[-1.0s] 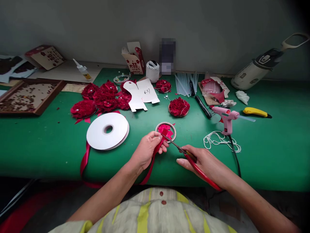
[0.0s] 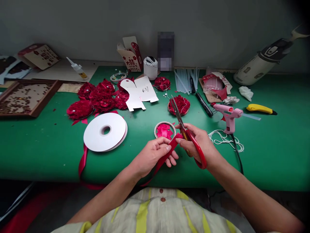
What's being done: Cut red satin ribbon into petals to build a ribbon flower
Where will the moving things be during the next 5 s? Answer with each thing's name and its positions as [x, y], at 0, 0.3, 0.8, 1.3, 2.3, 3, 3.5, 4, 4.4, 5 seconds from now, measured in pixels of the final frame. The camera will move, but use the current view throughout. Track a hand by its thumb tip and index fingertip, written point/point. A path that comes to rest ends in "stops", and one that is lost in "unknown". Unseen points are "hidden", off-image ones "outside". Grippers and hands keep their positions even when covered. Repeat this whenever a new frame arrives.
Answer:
scissors with red and yellow handles: [186, 133] [186, 134] [193, 159] [188, 154] [193, 150] [195, 158] [190, 157] [188, 153] [194, 153] [177, 137]
long red satin ribbon: [170, 146] [161, 145] [159, 142] [160, 141] [155, 145] [157, 146] [160, 145] [157, 144] [155, 148] [165, 152]
left hand: [173, 145]/[175, 148] [166, 140]/[167, 144] [163, 135]/[164, 140] [164, 136]/[168, 140] [159, 140]/[161, 141] [162, 139]/[164, 140] [165, 140]/[167, 144] [163, 138]/[163, 141] [159, 146]/[163, 143] [169, 151]/[171, 153]
right hand: [177, 139]/[176, 129] [178, 138]/[178, 133] [185, 166]/[189, 166] [179, 158]/[180, 157] [185, 153]/[186, 152] [184, 163]/[187, 161] [181, 163]/[185, 162] [180, 156]/[186, 156] [185, 157]/[186, 153] [171, 141]/[169, 129]

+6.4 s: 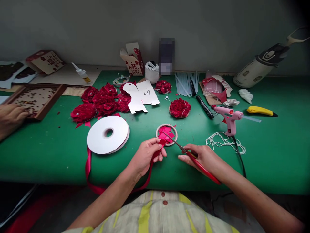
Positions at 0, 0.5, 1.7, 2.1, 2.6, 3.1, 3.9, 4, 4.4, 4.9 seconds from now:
scissors with red and yellow handles: [189, 155] [184, 147] [191, 161] [191, 160] [192, 159] [193, 154] [186, 145] [185, 143] [196, 170] [191, 162]
long red satin ribbon: [159, 148] [171, 158] [163, 148] [163, 147] [164, 146] [156, 146] [170, 160] [168, 158] [158, 150] [161, 148]
left hand: [164, 144]/[165, 146] [176, 155]/[177, 152] [167, 144]/[169, 149] [167, 143]/[169, 147] [167, 143]/[170, 147] [158, 150]/[160, 150] [174, 160]/[175, 162] [170, 157]/[173, 159] [163, 145]/[165, 150] [165, 144]/[167, 149]
right hand: [181, 157]/[185, 158] [177, 154]/[174, 140] [183, 168]/[184, 164] [183, 165]/[185, 163] [184, 164]/[185, 162] [185, 156]/[187, 155] [175, 151]/[174, 138] [176, 151]/[176, 140] [186, 176]/[184, 165] [181, 170]/[180, 162]

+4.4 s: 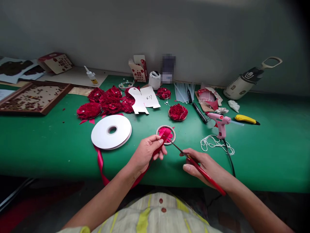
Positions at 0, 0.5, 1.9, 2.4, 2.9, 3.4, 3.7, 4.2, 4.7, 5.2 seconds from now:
scissors with red and yellow handles: [192, 161] [188, 155] [188, 153] [192, 146] [182, 138] [197, 158] [187, 156] [186, 154] stops
long red satin ribbon: [160, 144] [163, 143] [161, 143] [160, 149] [168, 151] [159, 142] [162, 143] [162, 142] [161, 143] [153, 144]
left hand: [164, 140]/[165, 144] [166, 139]/[168, 144] [165, 137]/[165, 142] [164, 143]/[167, 143] [170, 151]/[172, 153] [163, 138]/[164, 143] [166, 139]/[168, 143] [165, 138]/[167, 142] [166, 136]/[167, 141] [156, 141]/[159, 141]
right hand: [184, 166]/[182, 159] [180, 161]/[178, 156] [180, 153]/[182, 156] [182, 149]/[180, 143] [176, 145]/[173, 134] [187, 161]/[186, 154] [180, 161]/[179, 157] [178, 158]/[179, 156] [179, 156]/[180, 156] [180, 155]/[183, 155]

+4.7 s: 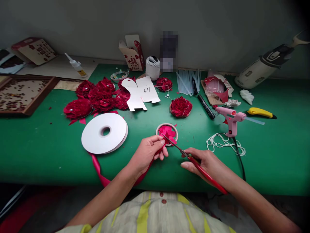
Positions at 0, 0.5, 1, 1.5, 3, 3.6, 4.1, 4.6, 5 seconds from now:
scissors with red and yellow handles: [191, 159] [192, 159] [191, 148] [197, 154] [190, 162] [188, 156] [186, 147] [202, 164] [193, 175]
long red satin ribbon: [160, 147] [151, 149] [172, 157] [163, 153] [163, 148] [158, 150] [171, 164] [161, 150] [164, 152]
left hand: [166, 140]/[168, 144] [155, 146]/[159, 145] [176, 157]/[176, 157] [166, 152]/[167, 154] [168, 142]/[170, 145] [161, 146]/[164, 149] [174, 160]/[177, 153] [163, 150]/[165, 154] [166, 149]/[168, 154]
right hand: [182, 164]/[184, 161] [184, 162]/[187, 160] [181, 159]/[180, 145] [185, 156]/[184, 147] [182, 169]/[181, 163] [180, 160]/[182, 158] [176, 157]/[174, 142] [189, 167]/[188, 158] [182, 180]/[181, 171]

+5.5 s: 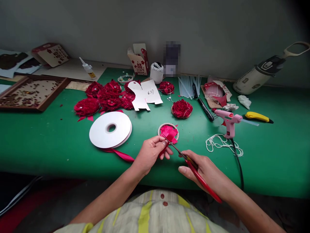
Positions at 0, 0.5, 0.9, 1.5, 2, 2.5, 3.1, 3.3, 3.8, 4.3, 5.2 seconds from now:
scissors with red and yellow handles: [189, 163] [189, 163] [189, 161] [192, 156] [183, 139] [193, 146] [190, 145] [197, 150] [190, 143] [200, 155] [188, 161]
long red satin ribbon: [165, 145] [164, 144] [162, 142] [157, 146] [171, 157] [173, 159] [177, 164] [176, 167] [176, 161] [165, 139] [163, 143]
left hand: [169, 141]/[170, 146] [169, 139]/[169, 144] [168, 137]/[168, 142] [160, 143]/[163, 140] [175, 159]/[177, 145] [170, 157]/[170, 163] [171, 168]/[176, 163] [171, 167]/[172, 170] [173, 166]/[178, 159] [168, 142]/[166, 147] [168, 136]/[169, 143]
right hand: [180, 168]/[181, 162] [179, 166]/[180, 161] [179, 161]/[181, 159] [185, 162]/[185, 159] [174, 154]/[173, 139] [184, 160]/[182, 141] [185, 157]/[183, 145] [186, 166]/[185, 149] [181, 158]/[181, 146] [192, 161]/[190, 157] [178, 159]/[182, 163]

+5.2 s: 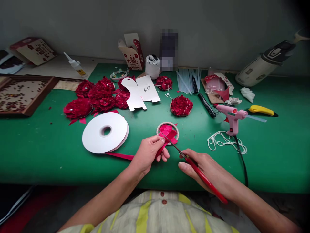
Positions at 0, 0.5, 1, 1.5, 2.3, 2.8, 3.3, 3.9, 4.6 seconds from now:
scissors with red and yellow handles: [189, 161] [188, 159] [189, 158] [189, 155] [197, 148] [197, 141] [199, 149] stops
long red satin ribbon: [162, 146] [162, 145] [162, 145] [161, 143] [157, 141] [158, 140] [148, 137] [148, 158] [144, 213]
small cut red ribbon piece: hidden hidden hidden hidden [167, 148] [167, 148] [165, 152] [175, 139] hidden
left hand: [167, 138]/[168, 145] [166, 137]/[167, 145] [166, 138]/[166, 145] [164, 138]/[164, 145] [162, 132]/[163, 136] [166, 130]/[165, 132] [152, 129]/[154, 130] [153, 155]/[156, 152] [152, 231]/[153, 199]
right hand: [179, 165]/[184, 167] [179, 163]/[183, 166] [180, 163]/[183, 164] [180, 156]/[189, 164] [190, 148]/[196, 157] [199, 151]/[202, 140] [169, 151]/[168, 152] [176, 138]/[172, 134] [152, 204]/[157, 204]

